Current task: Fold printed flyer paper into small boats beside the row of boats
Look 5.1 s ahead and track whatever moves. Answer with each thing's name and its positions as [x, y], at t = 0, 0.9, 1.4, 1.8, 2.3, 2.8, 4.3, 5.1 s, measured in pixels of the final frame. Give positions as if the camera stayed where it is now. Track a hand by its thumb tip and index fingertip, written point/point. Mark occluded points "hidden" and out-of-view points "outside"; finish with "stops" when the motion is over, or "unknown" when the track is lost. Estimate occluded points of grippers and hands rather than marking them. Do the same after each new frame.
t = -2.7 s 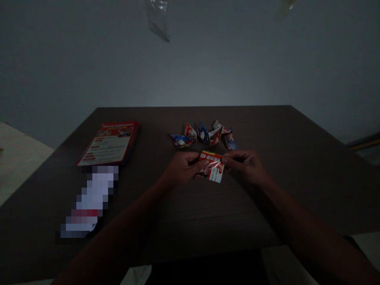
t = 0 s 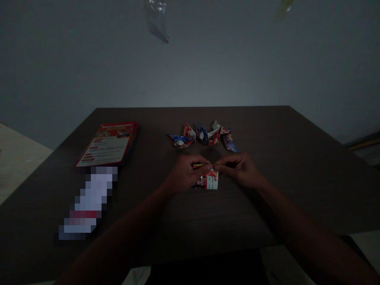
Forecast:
folded red and white flyer: [207, 176] [209, 171] [210, 166] [210, 168] [213, 163] [213, 162] [202, 155] [205, 168]
left hand: [211, 166]/[211, 168] [204, 160]/[204, 163] [209, 161]/[210, 164] [212, 166]/[211, 173] [211, 166]/[209, 176] [211, 164]/[200, 180] [206, 157]/[205, 155] [214, 164]/[212, 162]
right hand: [216, 169]/[214, 170] [219, 165]/[218, 165] [221, 161]/[220, 162] [220, 161]/[219, 163] [223, 159]/[222, 159] [224, 157]/[223, 158] [220, 153]/[217, 154] [214, 166]/[213, 167]

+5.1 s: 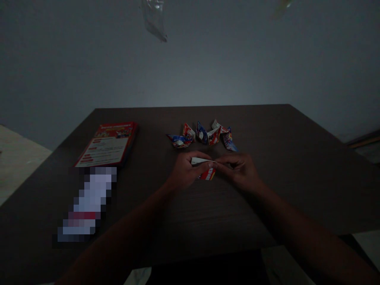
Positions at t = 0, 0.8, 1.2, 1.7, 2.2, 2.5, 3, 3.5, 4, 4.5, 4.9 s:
folded red and white flyer: [204, 168] [205, 170] [206, 170] [206, 170] [206, 170] [206, 170] [208, 172] [209, 171] [212, 166] [213, 162] [214, 161]
left hand: [214, 164]/[212, 162] [212, 165]/[210, 165] [210, 165]/[208, 165] [205, 164]/[203, 163] [203, 164]/[204, 161] [207, 165]/[207, 162] [204, 165]/[208, 167] [207, 168]/[204, 177] [209, 169]/[208, 174] [209, 169]/[205, 174] [208, 169]/[202, 177]
right hand: [214, 166]/[212, 167] [215, 167]/[211, 168] [215, 167]/[212, 169] [216, 166]/[213, 168] [216, 166]/[213, 166] [217, 165]/[214, 166] [219, 165]/[217, 165] [220, 164]/[218, 163] [221, 160]/[220, 160] [223, 157]/[221, 157] [224, 156]/[223, 156]

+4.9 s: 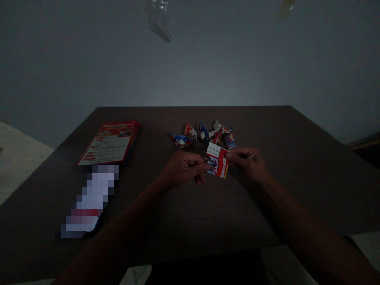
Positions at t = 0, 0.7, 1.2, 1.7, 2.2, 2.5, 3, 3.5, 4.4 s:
folded red and white flyer: [217, 161] [216, 164] [214, 168] [213, 169] [214, 164] [212, 165] [214, 164] [216, 165] [216, 161]
left hand: [211, 168]/[205, 176] [209, 167]/[209, 170] [209, 163]/[207, 169] [207, 160]/[205, 164] [213, 168]/[212, 165] [221, 180]/[217, 178] [217, 177]/[214, 182] [216, 179]/[213, 184] [211, 173]/[204, 176]
right hand: [226, 156]/[225, 155] [224, 158]/[222, 159] [222, 161]/[221, 163] [221, 162]/[220, 164] [224, 159]/[222, 161] [222, 160]/[220, 160] [223, 159]/[222, 161] [224, 159]/[222, 160] [226, 156]/[224, 157]

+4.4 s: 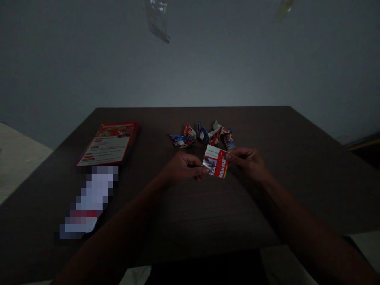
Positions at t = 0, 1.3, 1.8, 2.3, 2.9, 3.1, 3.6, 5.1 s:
folded red and white flyer: [216, 162] [212, 166] [212, 168] [210, 168] [208, 163] [207, 161] [209, 160] [205, 160]
left hand: [210, 173]/[204, 176] [216, 176]/[215, 175] [218, 175]/[217, 176] [216, 173]/[217, 171] [216, 169]/[213, 171] [216, 167]/[213, 168] [216, 169]/[213, 171] [214, 163]/[211, 159]
right hand: [225, 157]/[223, 158] [221, 161]/[221, 164] [221, 162]/[219, 164] [220, 162]/[218, 165] [219, 159]/[217, 160] [219, 159]/[217, 160] [221, 158]/[218, 158] [216, 159]/[214, 158]

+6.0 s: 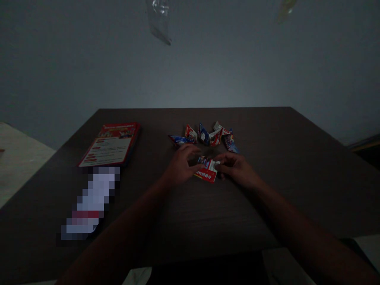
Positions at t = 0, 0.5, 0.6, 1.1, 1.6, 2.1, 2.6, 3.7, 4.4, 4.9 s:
left hand: [204, 167]/[202, 153] [210, 182]/[213, 176] [210, 182]/[213, 177] [209, 179]/[212, 178] [199, 174]/[200, 171] [197, 170]/[197, 170] [196, 166]/[193, 169] [200, 169]/[195, 169] [200, 169]/[195, 170] [203, 169]/[195, 170]
right hand: [214, 166]/[214, 162] [214, 166]/[217, 163] [214, 166]/[217, 164] [215, 178]/[211, 174] [215, 175]/[208, 172] [215, 171]/[210, 170] [215, 168]/[213, 168] [215, 166]/[216, 170] stops

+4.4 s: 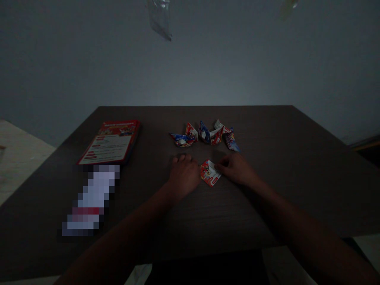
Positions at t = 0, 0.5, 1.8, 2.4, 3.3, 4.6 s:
left hand: [201, 168]/[196, 169] [204, 168]/[195, 169] [209, 169]/[194, 167] stops

